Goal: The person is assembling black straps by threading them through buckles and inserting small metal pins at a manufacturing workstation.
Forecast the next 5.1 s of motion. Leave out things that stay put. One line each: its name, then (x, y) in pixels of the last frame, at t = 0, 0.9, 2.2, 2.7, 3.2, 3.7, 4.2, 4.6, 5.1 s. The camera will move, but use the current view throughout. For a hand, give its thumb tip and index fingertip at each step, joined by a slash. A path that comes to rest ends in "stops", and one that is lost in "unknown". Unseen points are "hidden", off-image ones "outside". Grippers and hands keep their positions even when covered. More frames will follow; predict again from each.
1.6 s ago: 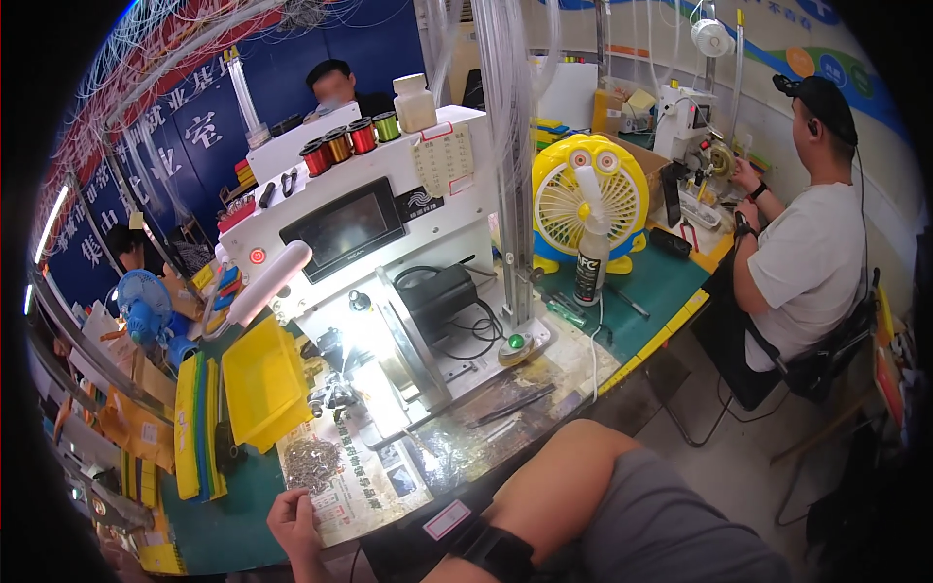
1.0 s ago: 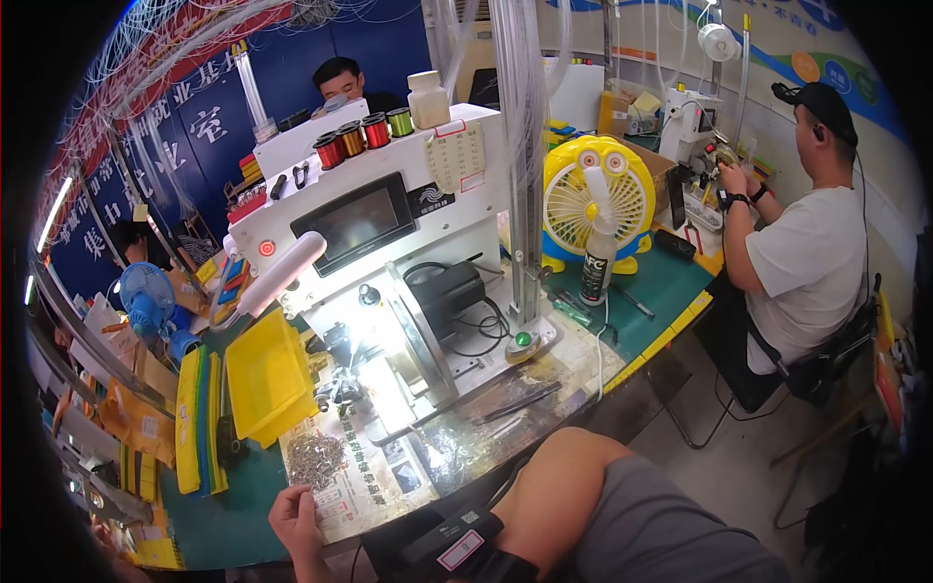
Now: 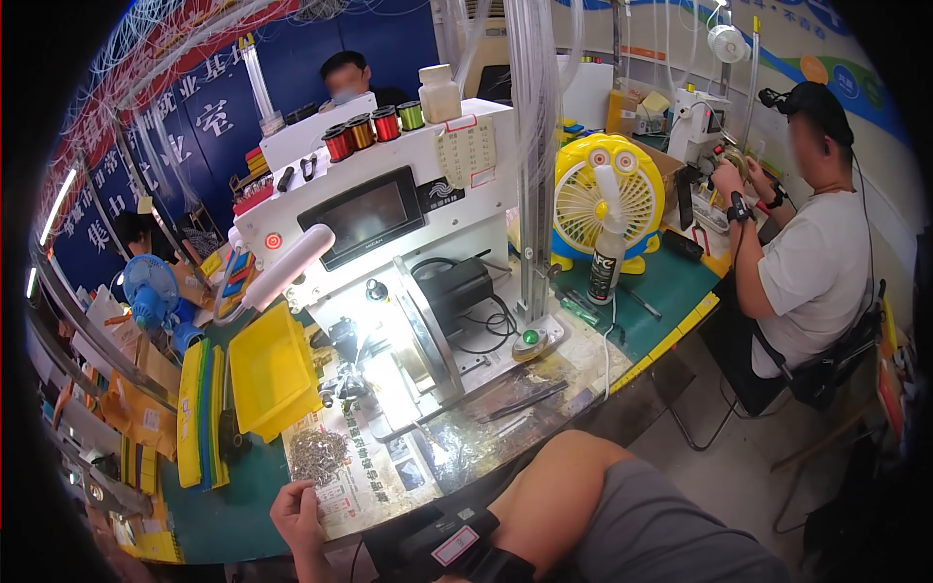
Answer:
left hand: (308, 490)/(310, 485) (313, 494)/(314, 490) (334, 535)/(336, 538) outside outside (312, 527)/(315, 527) (323, 527)/(324, 524) (326, 524)/(328, 521) (330, 522)/(331, 521)
right hand: outside outside (394, 488)/(385, 481) (378, 495)/(380, 487) (390, 491)/(388, 485) (389, 498)/(379, 486) (405, 504)/(400, 488) (388, 494)/(394, 484) (392, 490)/(395, 486)

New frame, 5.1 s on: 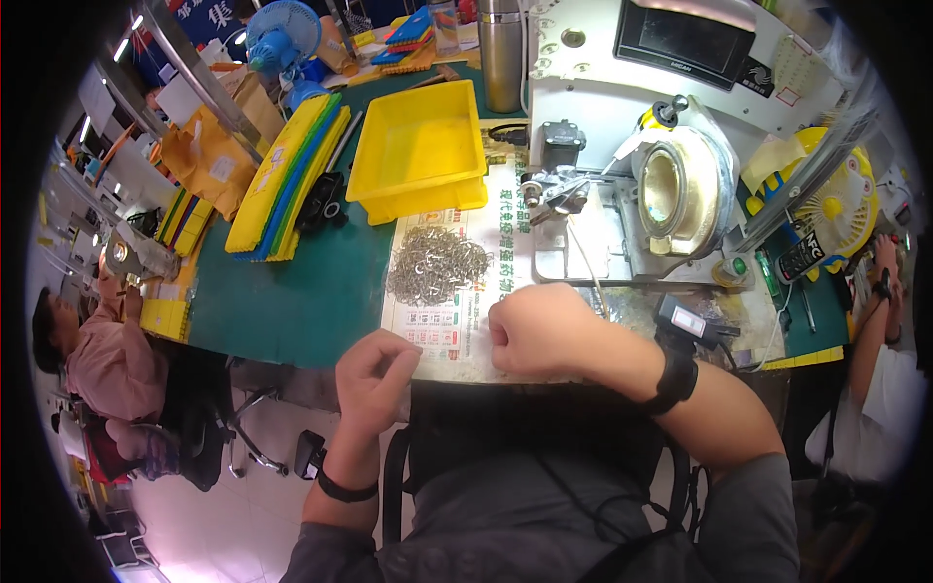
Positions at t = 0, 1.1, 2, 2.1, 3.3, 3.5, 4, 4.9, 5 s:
thin clear nylon line: hidden (539, 231) (827, 181) (832, 170) (639, 352) (613, 332) (639, 352) (593, 345) (595, 347)
left hand: (411, 357)/(412, 355) (495, 231)/(490, 225) (455, 318)/(457, 313) (454, 318)/(455, 313) (585, 352)/(594, 345) (582, 340)/(589, 334) (564, 363)/(567, 357) (574, 361)/(581, 351) (573, 358)/(581, 351)
right hand: (510, 348)/(513, 344) (563, 252)/(563, 253) (828, 182)/(827, 183) (831, 172)/(831, 172) unknown

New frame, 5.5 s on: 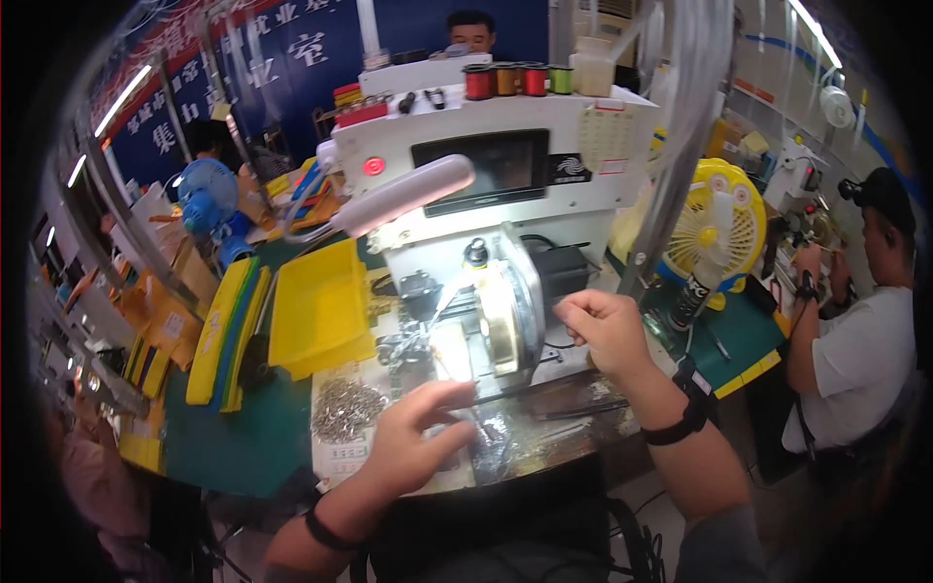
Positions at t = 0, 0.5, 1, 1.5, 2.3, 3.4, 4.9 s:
thin clear nylon line: (555, 309) (485, 330) (415, 329) (533, 326) (536, 316) (403, 365) (423, 349)
left hand: (464, 426)/(469, 388) (477, 339)/(485, 336) (365, 340)/(367, 355) (369, 360)/(369, 375) (371, 357)/(371, 371) (392, 363)/(392, 374) (413, 388)/(403, 368)
right hand: (567, 303)/(562, 308) (516, 326)/(509, 316) (559, 298)/(567, 298) (673, 296)/(678, 299) (676, 276)/(677, 287) (616, 459)/(616, 444) (436, 350)/(430, 336)

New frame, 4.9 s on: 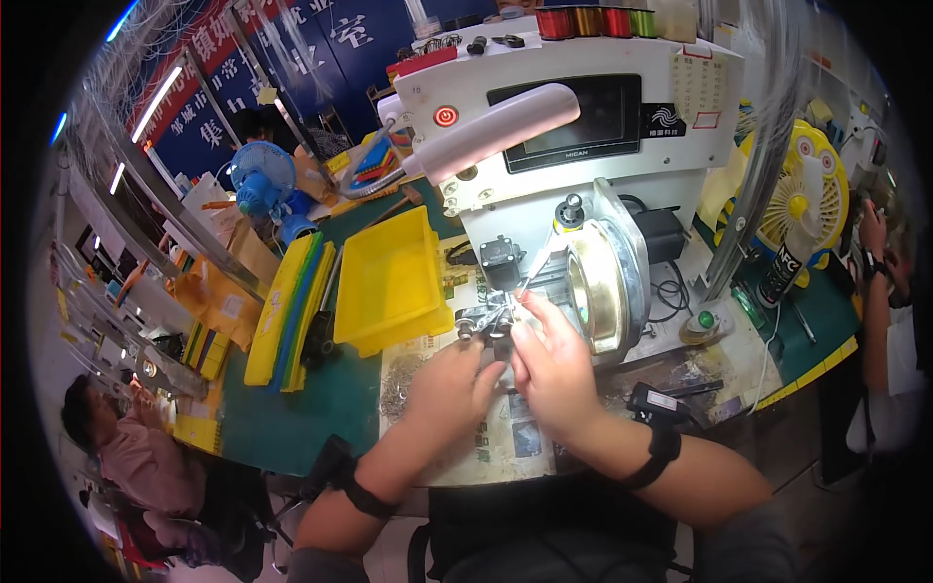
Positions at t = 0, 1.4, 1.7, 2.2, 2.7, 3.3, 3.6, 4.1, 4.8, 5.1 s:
thin clear nylon line: (503, 324) (541, 460) (515, 323) (503, 319) (522, 401) (528, 341) (521, 302) (548, 398) (508, 316) (505, 315)
left hand: (491, 367)/(479, 344) (526, 505)/(545, 496) (475, 380)/(464, 365) (490, 349)/(479, 349) (505, 365)/(523, 362) (466, 340)/(472, 328) (513, 297)/(524, 297) (520, 396)/(526, 392) (475, 353)/(468, 353) (484, 347)/(476, 350)
right hand: (519, 326)/(510, 309) (537, 422)/(526, 417) (521, 324)/(508, 331) (515, 305)/(516, 313) (513, 427)/(509, 429) (533, 335)/(533, 355) (518, 297)/(519, 313) (566, 415)/(572, 404) (513, 315)/(512, 318) (517, 304)/(518, 314)

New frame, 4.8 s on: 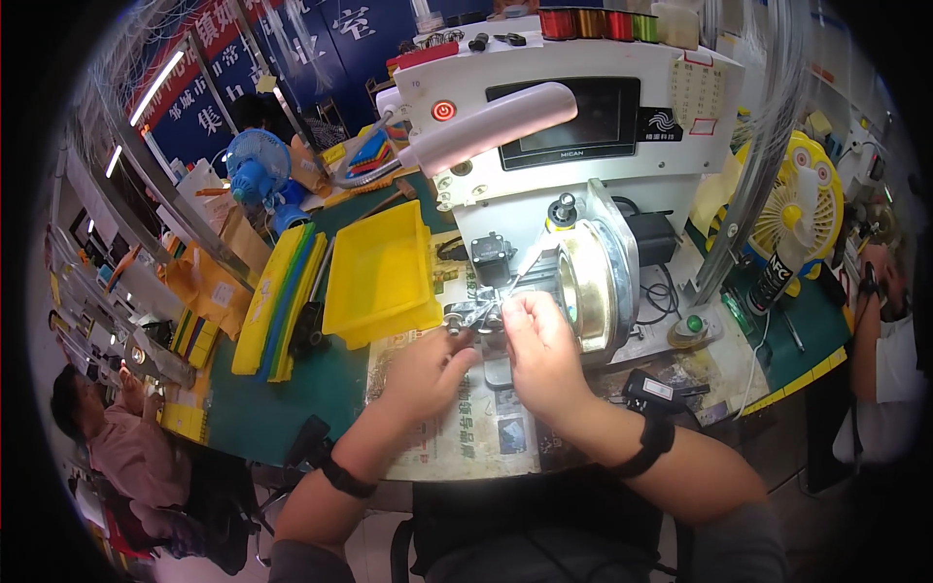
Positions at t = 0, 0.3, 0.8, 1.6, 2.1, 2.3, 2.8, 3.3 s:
thin clear nylon line: (499, 312) (495, 311) (499, 327) (520, 395) (505, 302) (515, 296) (538, 397) (550, 396)
left hand: (463, 347)/(457, 347) (473, 342)/(464, 345) (484, 369)/(466, 335) (512, 386)/(516, 387) (478, 286)/(486, 278) (504, 293)/(519, 296) (515, 386)/(518, 385) (528, 385)/(528, 378)
right hand: (503, 311)/(502, 314) (508, 301)/(508, 310) (510, 325)/(506, 299) (516, 409)/(511, 412) (516, 311)/(511, 324) (512, 289)/(500, 296) (550, 412)/(550, 412) (566, 420)/(572, 412)

